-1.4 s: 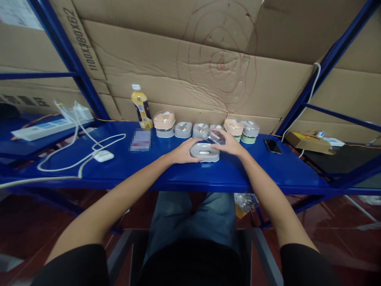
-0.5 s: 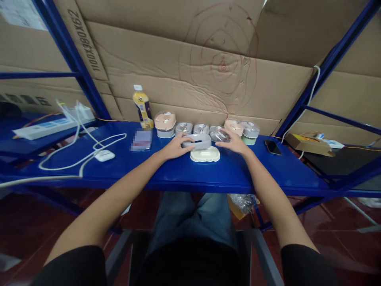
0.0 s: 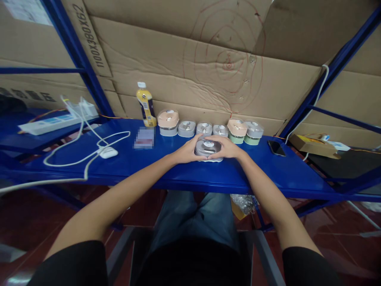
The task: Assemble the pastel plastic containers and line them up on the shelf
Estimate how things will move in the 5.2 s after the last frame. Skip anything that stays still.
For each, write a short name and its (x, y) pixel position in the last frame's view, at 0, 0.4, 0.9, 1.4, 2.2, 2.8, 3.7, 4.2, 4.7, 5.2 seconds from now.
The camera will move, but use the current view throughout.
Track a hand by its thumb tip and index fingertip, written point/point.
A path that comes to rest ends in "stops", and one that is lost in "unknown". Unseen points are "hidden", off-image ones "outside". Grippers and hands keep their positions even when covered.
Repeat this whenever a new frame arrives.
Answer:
grey plastic container: (207, 151) (208, 151) (211, 123) (224, 123) stops
grey plastic container: (187, 129) (187, 129) (187, 129) (187, 129) (193, 143) (213, 154) (210, 150) (211, 153) (184, 126) (191, 128)
clear plastic lid: hidden hidden hidden hidden hidden (219, 138) (222, 138) (211, 149) hidden hidden
left hand: (208, 159)/(207, 134) (206, 161)/(207, 139) (214, 130)/(201, 118) (229, 125)/(220, 121) (197, 151)/(194, 145) (211, 164)/(210, 142) (210, 159)/(206, 136) (211, 166)/(209, 139) (192, 134)/(174, 120) (197, 132)/(184, 123)
right hand: (208, 159)/(202, 140) (208, 161)/(202, 143) (247, 117)/(236, 120) (242, 119)/(234, 127) (225, 128)/(225, 132) (215, 147)/(216, 135) (217, 149)/(215, 133) (206, 161)/(202, 143) (233, 124)/(224, 128) (226, 129)/(218, 134)

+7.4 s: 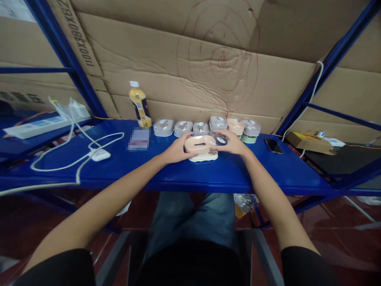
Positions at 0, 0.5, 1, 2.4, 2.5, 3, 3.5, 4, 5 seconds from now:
peach plastic container: (199, 145) (204, 150) (191, 121) (200, 122) stops
grey plastic container: (164, 127) (164, 127) (164, 127) (201, 141) (205, 147) (205, 154) (192, 139) (204, 149) (180, 117)
clear plastic lid: (218, 139) (206, 145) hidden hidden hidden hidden hidden hidden hidden
clear plastic lid: hidden hidden hidden (201, 138) (205, 144) (211, 140) (223, 136) (207, 144) hidden
left hand: (197, 154)/(194, 134) (204, 160)/(201, 136) (195, 129)/(180, 116) (195, 148)/(195, 124) (200, 160)/(204, 134) (201, 163)/(204, 139) (188, 146)/(188, 143) (201, 159)/(199, 137) (185, 122)/(167, 112)
right hand: (211, 149)/(211, 132) (201, 159)/(197, 140) (233, 119)/(225, 119) (209, 141)/(214, 122) (206, 153)/(207, 127) (210, 148)/(211, 137) (217, 141)/(220, 134) (207, 156)/(204, 137) (261, 122)/(263, 123)

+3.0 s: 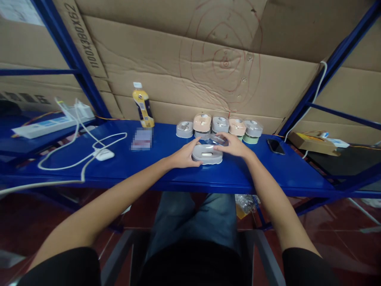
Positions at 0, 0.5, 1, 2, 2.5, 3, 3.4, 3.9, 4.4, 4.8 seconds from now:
grey plastic container: (220, 124) (220, 124) (220, 124) (220, 124) (220, 124) (206, 123) (201, 122) stops
grey plastic container: (185, 129) (185, 129) (185, 129) (185, 129) (185, 129) (173, 131) (167, 132) stops
peach plastic container: (202, 122) (202, 122) (202, 122) (202, 122) (202, 122) (188, 121) (182, 120) stops
grey plastic container: (207, 154) (194, 139) (206, 149) (182, 117) (187, 121) (171, 120) (166, 120) stops
grey plastic container: (202, 133) (202, 133) (202, 133) (202, 133) (202, 133) (189, 133) (182, 133) stops
grey plastic container: (219, 136) (219, 136) (219, 136) (219, 136) (219, 136) (205, 135) (200, 134) stops
peach plastic container: (237, 126) (237, 126) (237, 126) (237, 126) (237, 126) (223, 125) (218, 124) stops
green plastic container: (235, 138) (235, 138) (235, 138) (235, 138) (235, 138) (221, 137) (216, 136) stops
grey plastic container: (254, 128) (254, 128) (254, 128) (254, 128) (246, 127) (239, 127) (235, 125) (242, 121) (204, 145) (205, 149)
green plastic container: (251, 139) (251, 139) (251, 139) (251, 139) (244, 138) (237, 138) (231, 137) (233, 133) stops
clear plastic lid: (213, 141) (225, 137) (209, 144) hidden hidden hidden hidden hidden hidden hidden
left hand: (203, 163)/(206, 139) (190, 146)/(190, 143) (203, 159)/(201, 137) (187, 122)/(170, 112) (181, 118)/(179, 118) (163, 116)/(163, 119) (160, 115)/(156, 119) (164, 111)/(158, 106) (201, 152)/(200, 132) (204, 162)/(205, 136)
right hand: (212, 148)/(213, 137) (219, 142)/(222, 134) (209, 156)/(206, 137) (263, 122)/(266, 123) unknown

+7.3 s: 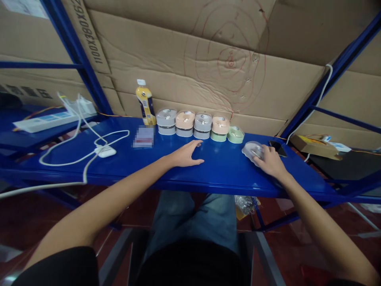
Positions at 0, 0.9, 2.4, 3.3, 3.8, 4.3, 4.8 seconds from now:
grey plastic container: (254, 152) (252, 136) stops
green plastic container: (236, 135) (234, 134) (203, 143) (206, 152) (214, 153) (227, 142) (235, 135)
clear plastic lid: hidden hidden (229, 139) (206, 148) (213, 151) hidden hidden
left hand: (204, 162)/(204, 143) (204, 161)/(204, 148) (200, 150)/(199, 147) (206, 166)/(203, 136) (203, 160)/(201, 139) (201, 156)/(201, 143) (201, 156)/(201, 144)
right hand: (251, 156)/(259, 147) (237, 146)/(234, 132) (226, 144)/(226, 137) (201, 161)/(199, 142) (214, 165)/(214, 144) unknown

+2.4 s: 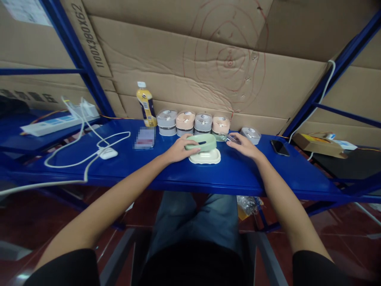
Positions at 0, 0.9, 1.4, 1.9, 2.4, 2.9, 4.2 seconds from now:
peach plastic container: (221, 125) (221, 125) (221, 125) (221, 125) (219, 124) (224, 123) (197, 142)
green plastic container: (202, 143) (205, 152) (213, 153) (225, 142) (235, 134) stops
clear plastic lid: (229, 139) (207, 148) (213, 150) hidden hidden hidden hidden
left hand: (201, 151)/(199, 148) (206, 166)/(203, 136) (203, 160)/(201, 139) (202, 157)/(201, 143) (202, 157)/(201, 144) (203, 154)/(199, 135) (196, 148)/(194, 147)
right hand: (226, 143)/(227, 137) (201, 161)/(199, 142) (215, 165)/(214, 144) unknown

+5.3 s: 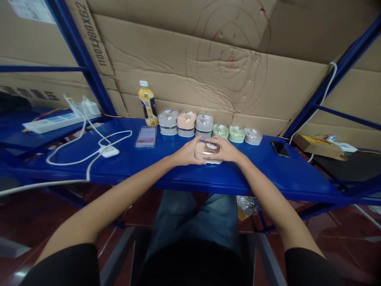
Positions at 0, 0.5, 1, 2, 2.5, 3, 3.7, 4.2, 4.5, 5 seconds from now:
peach plastic container: (207, 151) (206, 151) (205, 151) (252, 127) (255, 128) stops
green plastic container: (220, 131) (220, 131) (220, 131) (220, 131) (220, 130) (220, 147) (210, 149) (201, 141) (209, 148) (207, 151)
clear plastic lid: hidden hidden hidden hidden hidden (216, 145) (228, 140) (228, 138) (210, 145) (208, 148)
left hand: (206, 164)/(205, 137) (205, 165)/(204, 139) (205, 165)/(205, 141) (201, 151)/(199, 135) (200, 151)/(199, 137) (204, 159)/(201, 136) (204, 159)/(207, 152) (196, 149)/(196, 139) (206, 160)/(205, 136) (207, 164)/(205, 135)
right hand: (204, 158)/(201, 141) (201, 158)/(200, 141) (202, 160)/(200, 141) (247, 131)/(261, 125) (214, 141)/(218, 128) (208, 150)/(214, 139) (222, 143)/(225, 137) (221, 144)/(223, 133) (206, 158)/(202, 138) (202, 159)/(197, 142)

